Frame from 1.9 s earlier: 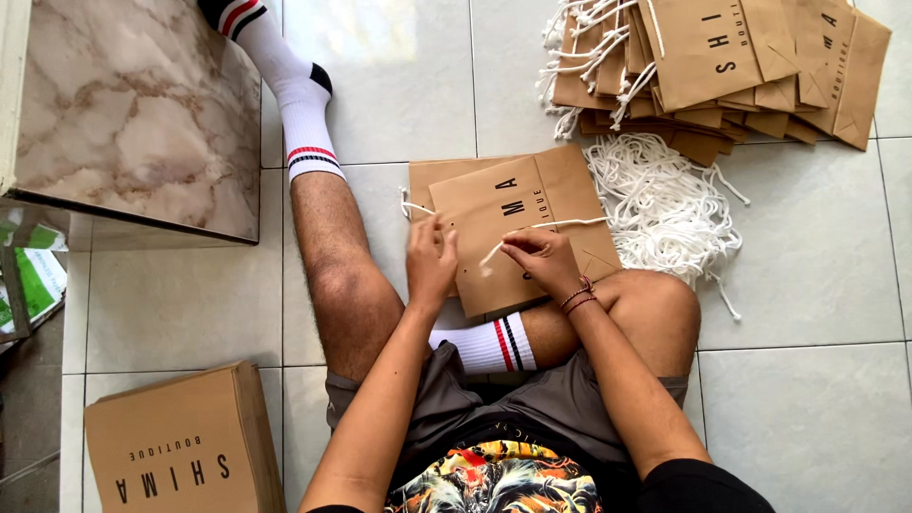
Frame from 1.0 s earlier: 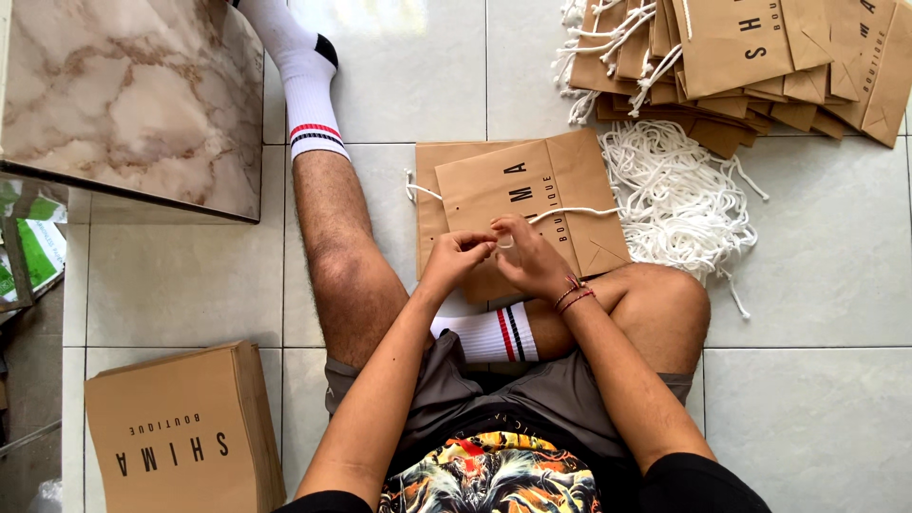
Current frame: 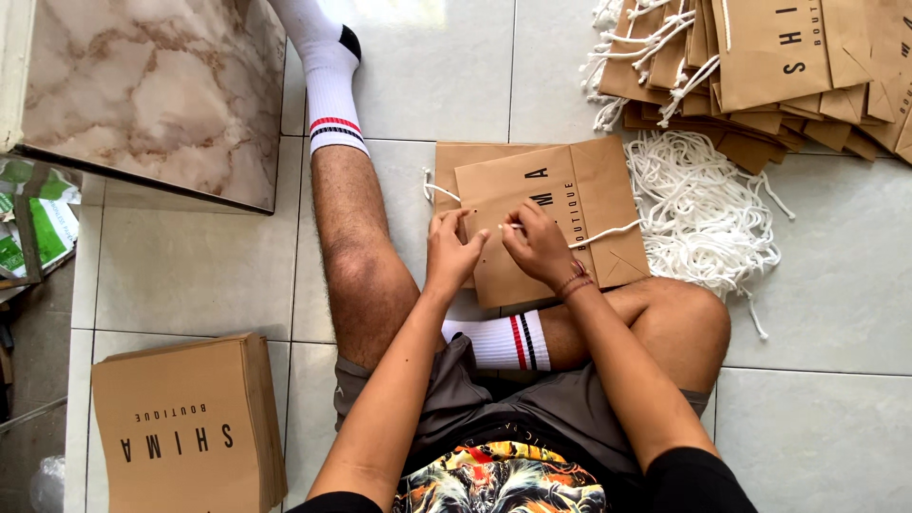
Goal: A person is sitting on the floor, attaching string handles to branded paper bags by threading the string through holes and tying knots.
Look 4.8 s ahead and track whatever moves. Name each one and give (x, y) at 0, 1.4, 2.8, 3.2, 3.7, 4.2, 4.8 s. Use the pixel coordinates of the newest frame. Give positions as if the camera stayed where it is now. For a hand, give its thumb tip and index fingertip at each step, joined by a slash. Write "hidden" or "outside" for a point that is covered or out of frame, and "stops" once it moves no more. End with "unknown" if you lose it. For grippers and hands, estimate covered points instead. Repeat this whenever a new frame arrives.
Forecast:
white string handle: (574, 245) (549, 247) (501, 262) (499, 253) (505, 253) (480, 240) (584, 201)
left hand: (487, 232)/(469, 211) (473, 232)/(466, 233) (507, 243)/(510, 243) (498, 242)/(500, 243) (507, 248)/(507, 239) (474, 222)/(472, 218) (472, 233)/(466, 215)
right hand: (505, 225)/(507, 225) (497, 235)/(487, 215) (506, 245)/(504, 230) (510, 243)/(508, 245) (515, 240)/(512, 237) (487, 219)/(501, 212) (680, 206)/(693, 186)

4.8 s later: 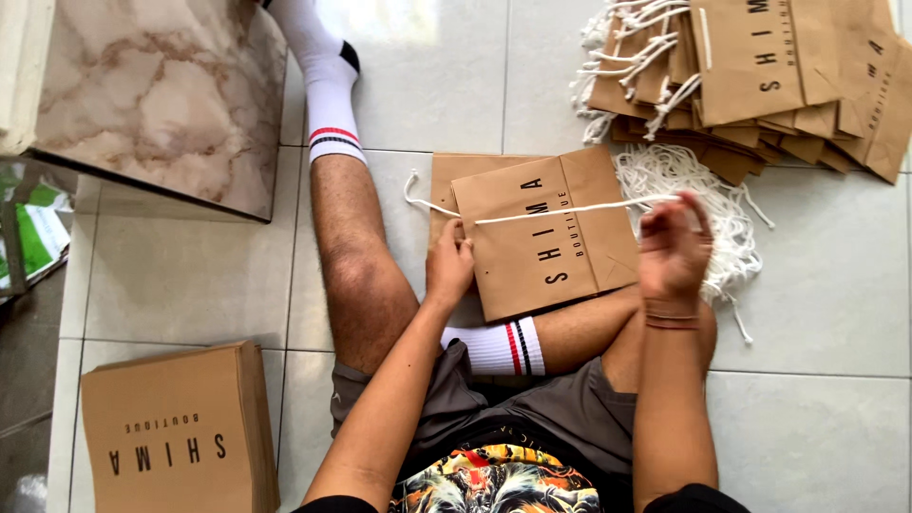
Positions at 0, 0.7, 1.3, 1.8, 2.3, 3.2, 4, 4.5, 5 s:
brown SHIMA paper bag: (546, 234) (559, 231) (559, 231) (557, 228) (558, 227) (559, 222) (566, 225) (563, 225) (559, 224)
white string handle: (577, 209) (515, 236) (527, 238) (532, 237) (531, 238) (491, 245) (498, 246) (497, 247) (489, 240)
left hand: (469, 241)/(462, 223) (513, 266)/(511, 256) (495, 264)/(483, 255) (487, 264)/(483, 259) (492, 269)/(492, 268) (497, 265)/(496, 248) (503, 257)/(506, 255) (509, 266)/(506, 260) (497, 253)/(492, 252)
right hand: (668, 214)/(679, 195) (515, 269)/(518, 250) (503, 266)/(503, 264) (494, 268)/(497, 265) (501, 275)/(493, 267) (505, 266)/(504, 255) (508, 256)/(508, 252) (513, 256)/(511, 255) (498, 260)/(502, 254)

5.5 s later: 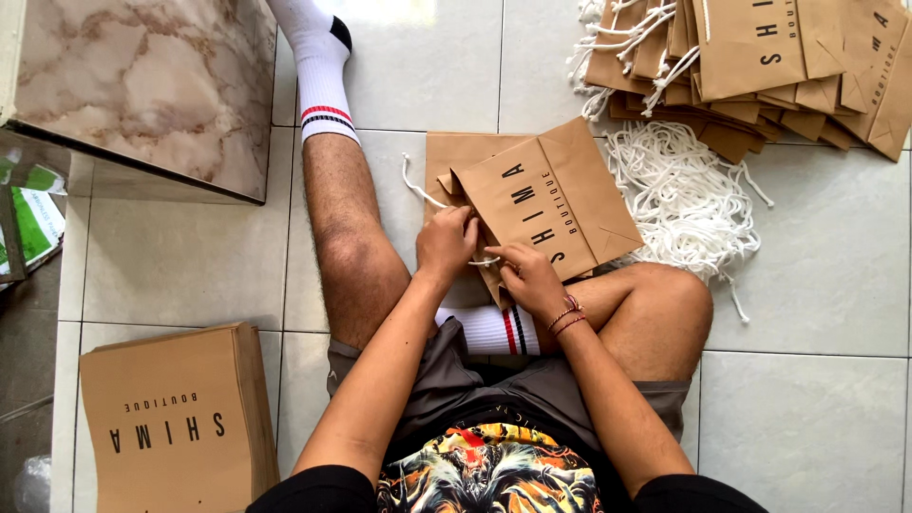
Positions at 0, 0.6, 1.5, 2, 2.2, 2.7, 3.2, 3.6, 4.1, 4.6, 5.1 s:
brown SHIMA paper bag: (546, 208) (551, 196) (542, 196) (760, 23) (793, 38) stops
brown SHIMA paper bag: (447, 154) (447, 154) (447, 154) (447, 154) (447, 154) (523, 210) (554, 215) stops
white string handle: (483, 261) (512, 272) (473, 201) (678, 20) (736, 15) stops
white string handle: hidden hidden hidden hidden hidden (640, 211) (551, 196) (540, 242) (531, 219) (556, 227) (558, 229)
left hand: (476, 223)/(472, 212) (467, 206)/(441, 208) (471, 225)/(477, 214) (476, 233)/(453, 213) (451, 235)/(435, 218) (455, 232)/(432, 210) (474, 244)/(462, 232) (516, 253)/(513, 226) (475, 222)/(471, 215) (498, 238)/(498, 229) (483, 233)/(478, 224)
right hand: (507, 266)/(484, 251) (520, 248)/(505, 246) (554, 255)/(580, 231) (720, 158)/(745, 152) (610, 232)/(620, 215) (631, 198)/(630, 191) (540, 223)/(537, 214) (510, 241)/(509, 231) (546, 224)/(546, 216) (505, 248)/(502, 230) (497, 231)/(497, 230)

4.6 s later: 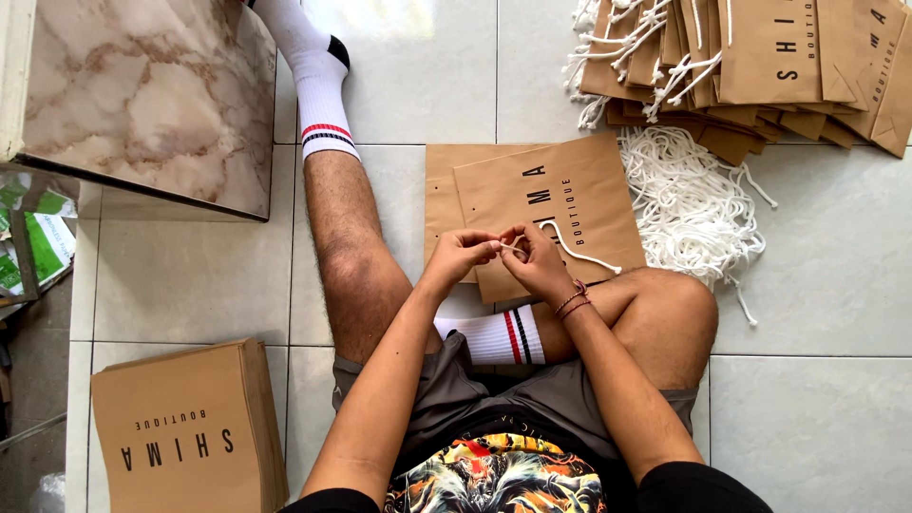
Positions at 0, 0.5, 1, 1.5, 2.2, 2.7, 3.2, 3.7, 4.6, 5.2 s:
white string handle: (556, 234) (558, 236) (557, 235) (556, 232) (555, 238) (506, 241) (509, 233) (504, 234) (501, 227) (576, 202)
left hand: (498, 246)/(498, 237) (484, 242)/(479, 233) (470, 225)/(467, 210) (463, 204)/(463, 203) (471, 224)/(465, 229) (493, 235)/(495, 226) (500, 230)/(501, 224) (499, 238)/(500, 241) (499, 237)/(499, 236) (475, 247)/(462, 230)
right hand: (505, 256)/(502, 238) (497, 240)/(497, 239) (480, 206)/(483, 205) (473, 222)/(472, 208) (487, 231)/(476, 216) (512, 231)/(494, 209) (509, 235)/(503, 221) (508, 242)/(505, 243) (505, 230)/(504, 230) (678, 193)/(689, 188)

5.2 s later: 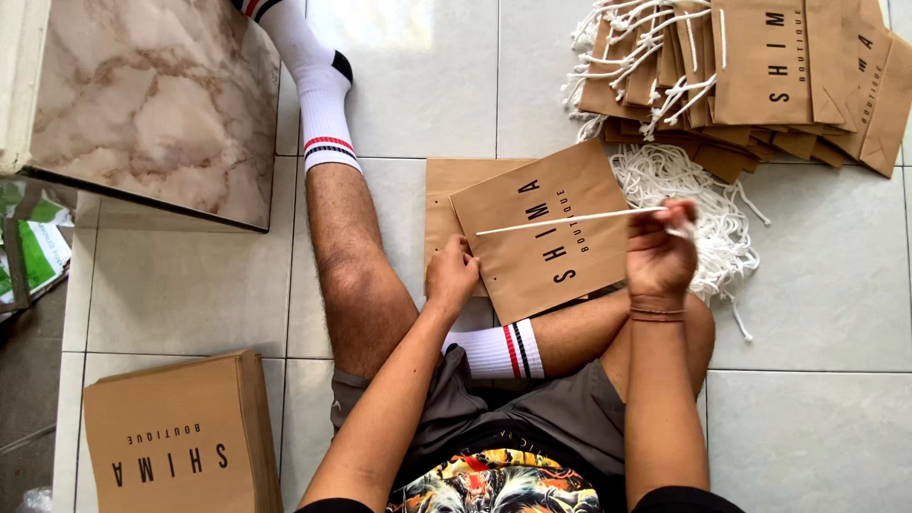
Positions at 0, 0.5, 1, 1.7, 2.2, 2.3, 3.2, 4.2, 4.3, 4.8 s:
brown SHIMA paper bag: (550, 231) (569, 232) (561, 228) stops
white string handle: (577, 218) (555, 220) (536, 219) (534, 225) (533, 225) (533, 224) (530, 228) (524, 229) (528, 226) (491, 248)
left hand: (476, 260)/(464, 243) (499, 253)/(486, 231) (502, 241)/(507, 240) (509, 263)/(508, 254) (501, 267)/(493, 254) (479, 264)/(476, 254) (496, 264)/(498, 259) (491, 270)/(488, 272) (491, 270)/(482, 273) (488, 263)/(496, 259)
right hand: (677, 211)/(688, 206) (534, 247)/(525, 231) (513, 263)/(507, 249) (512, 269)/(513, 262) (509, 262)/(506, 259) (504, 257)/(505, 258) (506, 267)/(495, 259) (502, 273)/(494, 257) (501, 272)/(492, 252) (498, 273)/(494, 242)

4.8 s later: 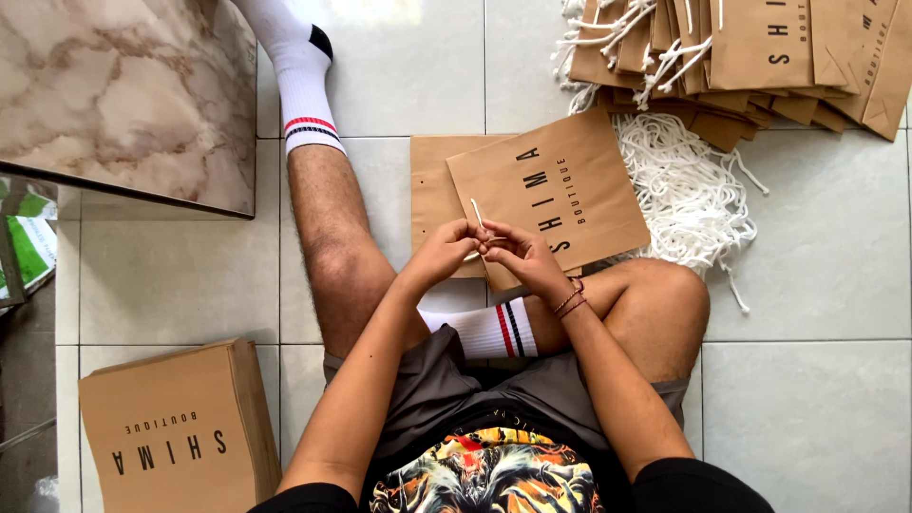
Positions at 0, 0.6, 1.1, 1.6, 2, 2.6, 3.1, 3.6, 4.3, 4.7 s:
brown SHIMA paper bag: (547, 198) (547, 199) (549, 199) (550, 197) (547, 197) (527, 181) (512, 208) (523, 208) stops
white string handle: (479, 228) (483, 226) (487, 224) (486, 224) (480, 222) (432, 190) (396, 165) stops
white string handle: hidden hidden hidden hidden hidden hidden (634, 196) (568, 232) stops
left hand: (477, 244)/(485, 239) (489, 235)/(490, 236) (492, 229)/(496, 227) (493, 242)/(495, 237) (481, 232)/(476, 225) (415, 194)/(431, 193) (449, 227)/(429, 202) (501, 234)/(497, 208) (489, 236)/(476, 214) (483, 237)/(475, 223)
right hand: (487, 254)/(482, 222) (490, 245)/(486, 226) (500, 230)/(498, 224) (500, 233)/(499, 230) (514, 217)/(513, 209) (607, 195)/(616, 167) (624, 187)/(627, 184) (504, 235)/(501, 227) (492, 241)/(492, 232) (489, 236)/(489, 232)

